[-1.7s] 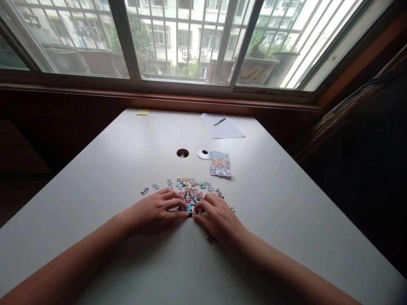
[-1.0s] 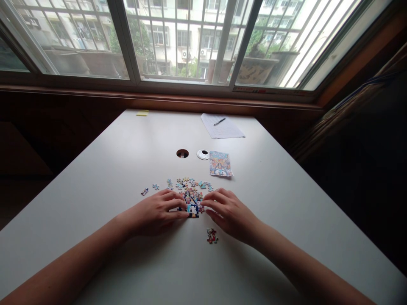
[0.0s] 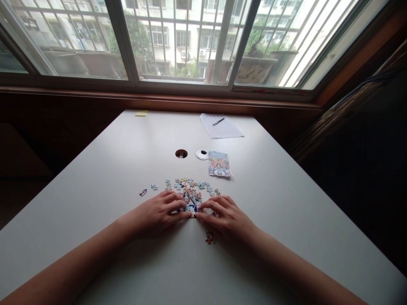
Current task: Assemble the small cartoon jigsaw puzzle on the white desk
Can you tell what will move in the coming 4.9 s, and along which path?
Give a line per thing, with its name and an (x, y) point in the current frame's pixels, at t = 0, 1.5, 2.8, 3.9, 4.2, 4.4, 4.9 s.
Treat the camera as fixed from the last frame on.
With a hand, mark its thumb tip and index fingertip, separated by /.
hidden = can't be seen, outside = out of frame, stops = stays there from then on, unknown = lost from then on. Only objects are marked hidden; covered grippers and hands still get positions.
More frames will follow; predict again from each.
left hand: (179, 219)/(195, 216) (158, 185)/(165, 183) stops
right hand: (206, 221)/(196, 216) (227, 212)/(230, 218) (228, 216)/(229, 221) (229, 216)/(230, 221) (229, 215)/(231, 221) (231, 214)/(232, 220) (235, 210)/(239, 218)

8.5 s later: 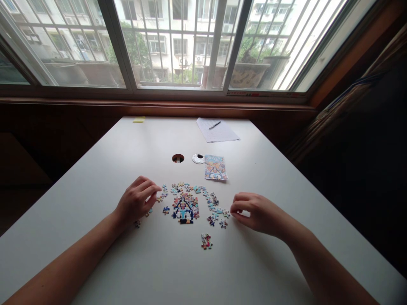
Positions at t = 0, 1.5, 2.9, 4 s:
left hand: (155, 192)/(162, 192) (155, 192)/(162, 192) (153, 190)/(159, 190) (172, 191)/(174, 190)

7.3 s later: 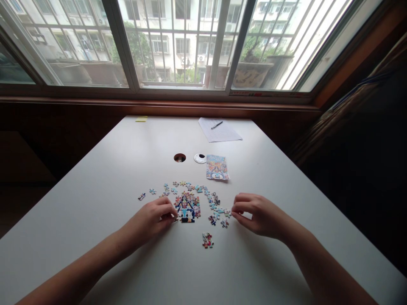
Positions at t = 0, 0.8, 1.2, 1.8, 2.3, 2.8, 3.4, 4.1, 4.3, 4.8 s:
right hand: (236, 214)/(236, 219) (225, 223)/(221, 225) (225, 222)/(222, 225) (225, 223)/(220, 224) (211, 237)/(199, 221) (206, 246)/(194, 222) (207, 245)/(194, 222) (207, 245)/(194, 223) (206, 244)/(194, 222) (213, 228)/(203, 210)

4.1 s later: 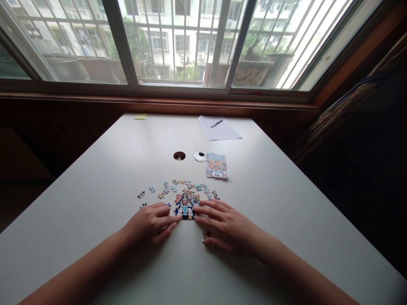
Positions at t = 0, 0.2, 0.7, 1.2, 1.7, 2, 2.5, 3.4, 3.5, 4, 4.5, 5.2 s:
left hand: (173, 223)/(183, 219) (172, 222)/(182, 217) (168, 214)/(175, 212) (157, 191)/(162, 190) (149, 183)/(152, 180) (142, 179)/(143, 174) (139, 177)/(140, 173) (142, 178)/(143, 176) (146, 181)/(147, 180) (169, 209)/(171, 211) (171, 210)/(173, 212) (173, 208)/(172, 211)
right hand: (206, 242)/(194, 220) (206, 242)/(194, 220) (213, 225)/(203, 208) (228, 197)/(220, 193) (238, 187)/(233, 186) (238, 185)/(234, 185) (237, 185)/(232, 186) (231, 191)/(226, 190) (228, 194)/(223, 192) (203, 225)/(193, 215) (192, 232)/(180, 218) (189, 236)/(178, 219)

